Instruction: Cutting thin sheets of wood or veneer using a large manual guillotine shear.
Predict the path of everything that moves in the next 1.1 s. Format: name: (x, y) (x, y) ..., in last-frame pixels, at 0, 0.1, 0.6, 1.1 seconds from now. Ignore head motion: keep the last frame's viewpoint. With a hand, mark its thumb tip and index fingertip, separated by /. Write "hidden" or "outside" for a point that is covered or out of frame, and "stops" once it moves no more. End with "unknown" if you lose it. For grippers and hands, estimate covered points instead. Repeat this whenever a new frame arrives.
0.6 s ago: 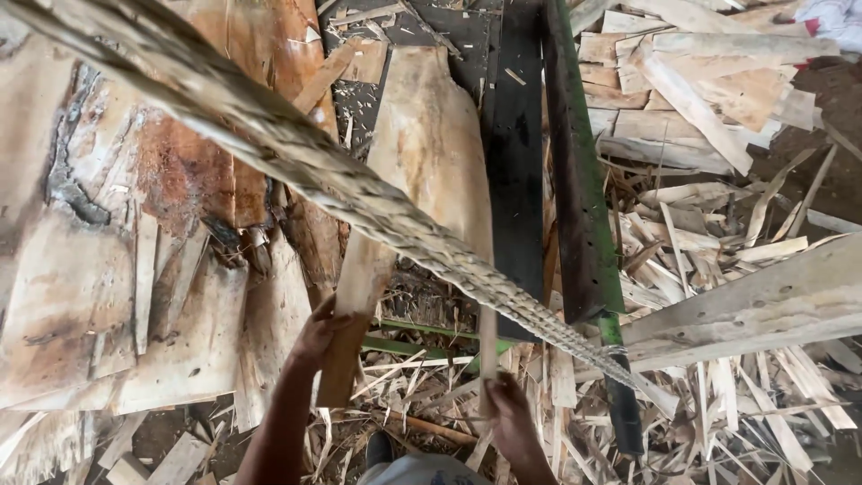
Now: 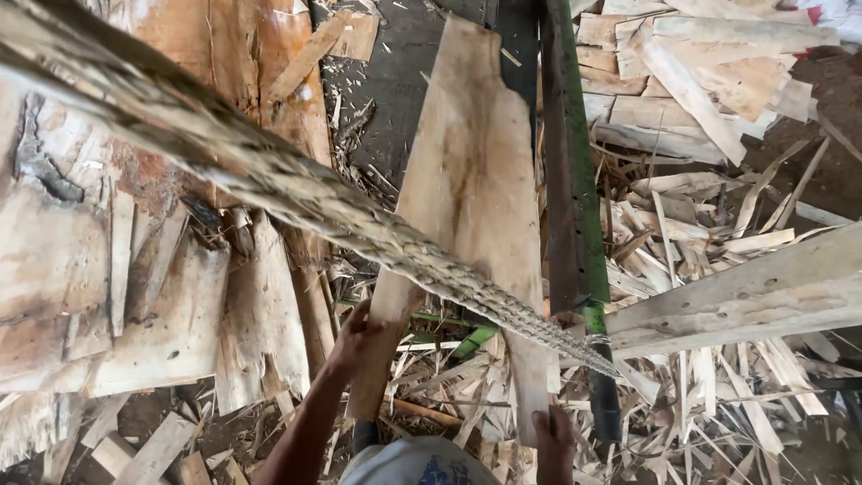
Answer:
notched wood veneer sheet: (469, 168) (478, 175) (483, 161) (480, 145)
green guillotine blade arm with black handle: (576, 222) (576, 222) (580, 209) (564, 205)
left hand: (381, 325)/(376, 300) (381, 338)/(381, 314) (404, 315)/(405, 297) (415, 284)/(419, 278)
right hand: (536, 414)/(540, 406) (534, 413)/(538, 409) (575, 382)/(583, 357) (552, 369)/(570, 349)

